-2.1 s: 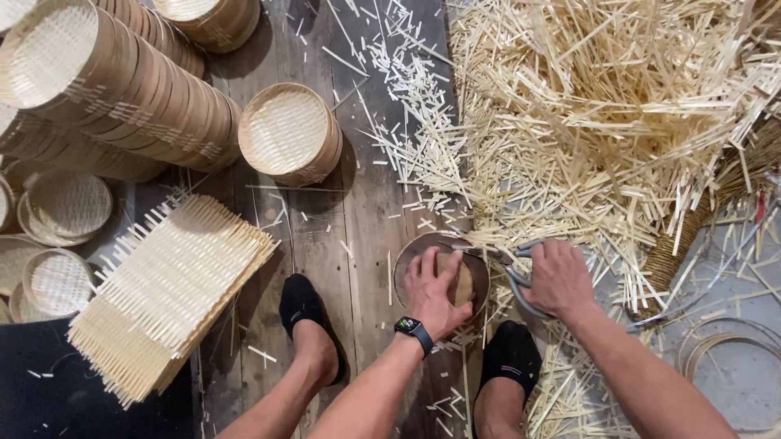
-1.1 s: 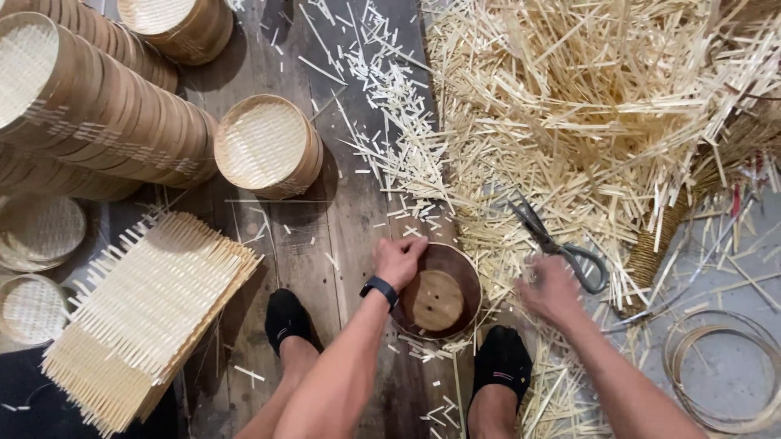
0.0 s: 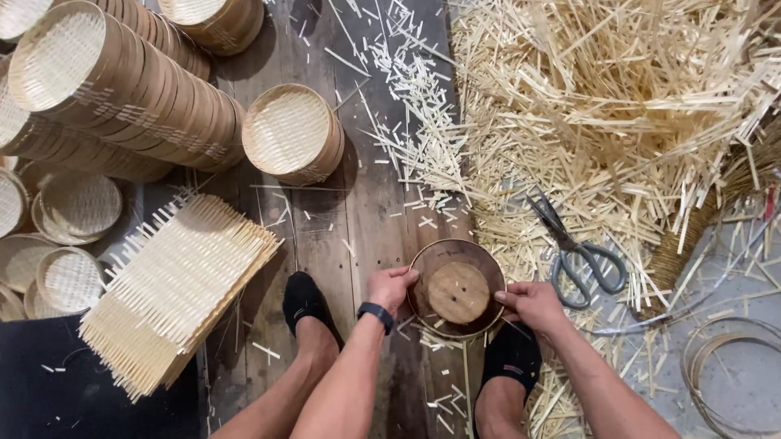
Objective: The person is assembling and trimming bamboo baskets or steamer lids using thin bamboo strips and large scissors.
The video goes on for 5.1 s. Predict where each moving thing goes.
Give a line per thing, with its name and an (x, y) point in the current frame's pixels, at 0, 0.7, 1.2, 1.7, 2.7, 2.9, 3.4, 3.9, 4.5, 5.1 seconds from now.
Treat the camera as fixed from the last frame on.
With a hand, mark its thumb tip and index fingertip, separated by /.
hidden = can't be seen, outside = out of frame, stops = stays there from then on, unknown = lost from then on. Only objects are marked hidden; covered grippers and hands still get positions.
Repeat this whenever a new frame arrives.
round wooden mold: (456, 289) (452, 275) (465, 285) (569, 274) (566, 273) (547, 269) (425, 273) (428, 285) stops
round woven bamboo tray: (456, 289) (454, 277) (463, 272) (418, 271) (300, 128) stops
woven bamboo mat: (187, 268) (187, 268) (187, 268) (187, 268) (187, 268) (187, 268) (187, 268) (181, 278) (412, 276) (417, 233)
left hand: (416, 273)/(410, 269) (429, 300)/(435, 303) (435, 275)/(439, 258) (432, 280)/(427, 275) (306, 173)/(314, 161) (340, 190)/(332, 168) (334, 256)/(337, 255) (212, 294)/(217, 291) (406, 344)/(414, 320) (394, 290)/(401, 279)
right hand: (499, 295)/(497, 297) (488, 303)/(488, 310) (463, 303)/(489, 279) (548, 291)/(600, 254) (556, 293)/(606, 255) (555, 283)/(603, 250) (479, 287)/(476, 295) (500, 296)/(496, 300) (524, 268)/(485, 273) (509, 259)/(481, 251)

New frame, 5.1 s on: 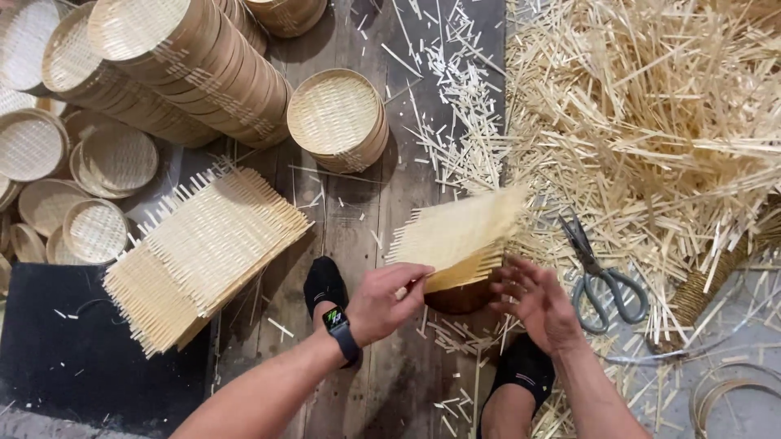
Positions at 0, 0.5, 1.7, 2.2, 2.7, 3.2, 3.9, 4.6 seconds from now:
woven bamboo mat: (454, 232) (392, 236) (221, 253) stops
curved bamboo rim strip: hidden hidden hidden hidden outside (556, 354) (516, 359) (486, 301)
left hand: (426, 284)/(433, 274) (373, 268)/(375, 252) (421, 267)/(409, 229) (449, 301)/(475, 271) (462, 311)/(490, 266) (544, 274)/(549, 277) (478, 242)/(479, 289) (437, 232)/(437, 252)
right hand: (539, 271)/(508, 259) (515, 298)/(515, 289) (510, 288)/(513, 280) (612, 315)/(632, 310) outside/(759, 435) (624, 303)/(635, 274) (487, 293)/(492, 289) (554, 248)/(551, 279)

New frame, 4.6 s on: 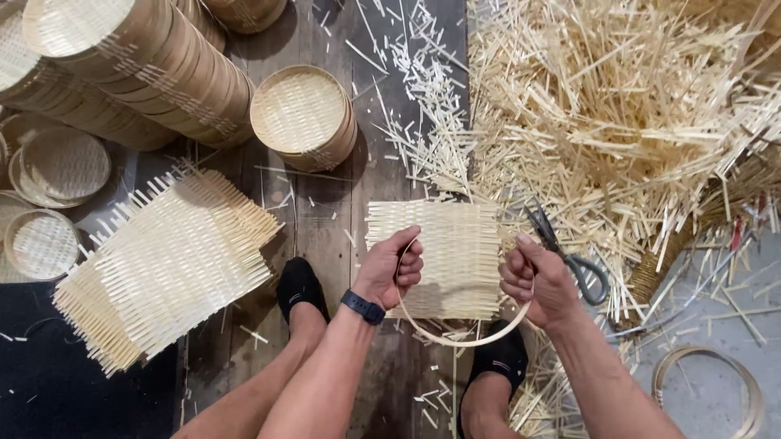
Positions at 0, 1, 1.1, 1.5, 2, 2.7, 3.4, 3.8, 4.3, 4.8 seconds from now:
woven bamboo mat: (433, 260) (433, 260) (433, 260) (433, 260) (433, 260) (440, 258) (444, 251) (435, 253) (434, 248) (433, 242)
curved bamboo rim strip: (465, 293) (440, 255) (438, 262) (437, 260) (437, 261) (440, 262) (443, 256) (435, 254) hidden hidden
bunch of bamboo offcuts: hidden hidden hidden hidden hidden hidden hidden (440, 196) (464, 223) hidden
left hand: (412, 227)/(413, 247) (395, 255)/(391, 247) (391, 253)/(389, 243) (390, 255)/(387, 246) (388, 254)/(386, 245) (424, 224)/(423, 211) (431, 209)/(433, 205) (426, 202)/(426, 208) (437, 240)/(439, 229) (459, 270)/(426, 228)
right hand: (526, 235)/(525, 266) (489, 253)/(494, 241) (488, 253)/(492, 242) (486, 249)/(491, 244) (483, 252)/(487, 249) (453, 279)/(453, 304) (439, 261)/(448, 257) (442, 204)/(443, 210) (627, 271)/(629, 266) (561, 291)/(582, 270)

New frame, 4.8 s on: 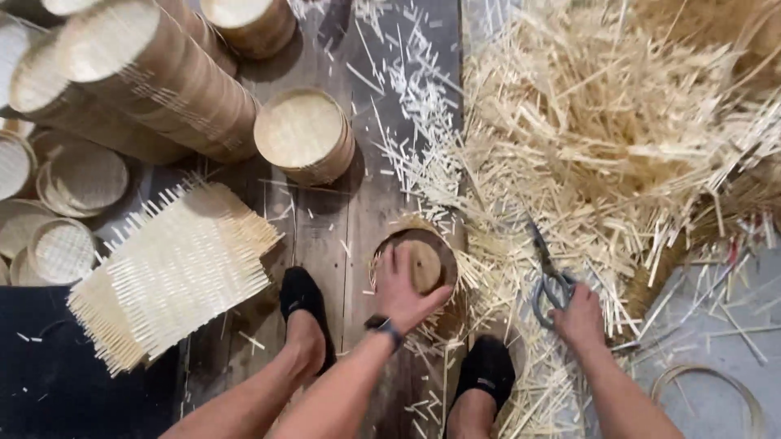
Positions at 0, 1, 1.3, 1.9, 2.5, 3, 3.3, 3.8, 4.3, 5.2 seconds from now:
large grey-handled scissors: (549, 276) (499, 303) (509, 311) (517, 297) (513, 284) (512, 291) (513, 285) (506, 278) (496, 280) (494, 272)
round wooden mold: (416, 265) (419, 280) (427, 274) (432, 281) stops
woven bamboo mat: (415, 262) (419, 284) (428, 279) stops
left hand: (441, 290)/(409, 248) (441, 308)/(430, 258) (463, 293)/(418, 247) (456, 306)/(428, 251) (443, 320)/(445, 257) (460, 302)/(428, 254) (452, 317)/(445, 260) (436, 321)/(451, 267) (453, 305)/(435, 252) (450, 304)/(442, 254)
right hand: (553, 312)/(575, 290) (481, 322)/(501, 329) (500, 329)/(533, 325) (512, 300)/(533, 292) (509, 298)/(543, 290) (507, 304)/(539, 294) (524, 296)/(537, 290) (504, 286)/(532, 279) (500, 287)/(527, 269) (491, 280)/(522, 265)

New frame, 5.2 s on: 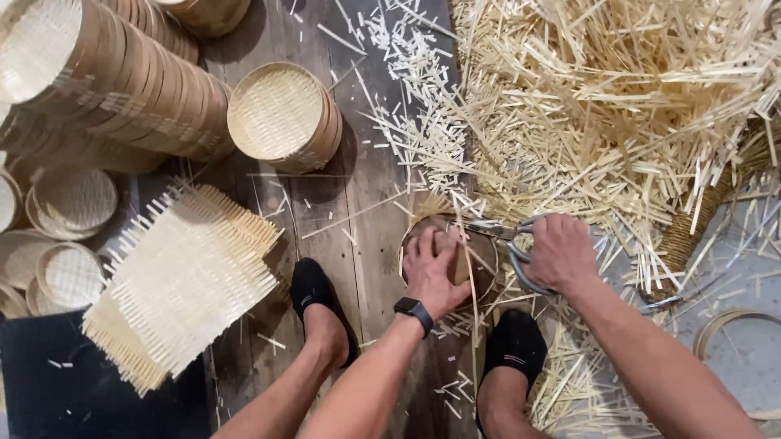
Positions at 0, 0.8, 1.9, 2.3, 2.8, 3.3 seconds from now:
large grey-handled scissors: (515, 241) (518, 240) (592, 229) stops
round wooden mold: (448, 260) (449, 260) (462, 280) (456, 279) (459, 279) (457, 262)
woven bamboo mat: (448, 260) (450, 260) (464, 278) (460, 279) (459, 282) (459, 267)
left hand: (470, 281)/(456, 229) (470, 286)/(466, 233) (463, 227)/(456, 229) (445, 219)/(439, 218) (417, 268)/(412, 265) (434, 291)/(438, 290)
right hand: (512, 251)/(546, 230) (521, 251)/(550, 231) (507, 271)/(513, 265) (500, 272)/(504, 273) (503, 289)/(507, 295) (495, 295)/(497, 299)

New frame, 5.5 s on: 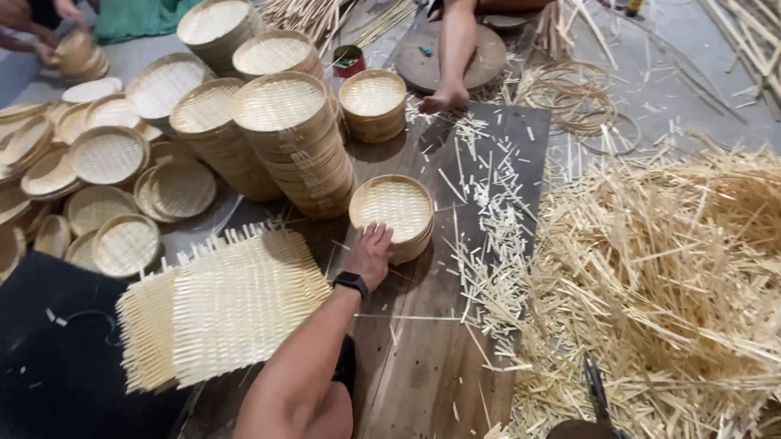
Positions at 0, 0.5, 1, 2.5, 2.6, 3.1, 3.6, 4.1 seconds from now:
round wooden mold: hidden (475, 401) (471, 385) hidden hidden hidden hidden hidden
woven bamboo mat: (248, 305) (248, 305) (230, 305) (465, 388) stops
left hand: (386, 252)/(391, 237) (433, 385)/(434, 367) (251, 347)/(249, 343) (412, 353)/(392, 335) (412, 343)/(392, 324) (440, 353)/(422, 325) (499, 386)/(492, 357) (550, 421)/outside

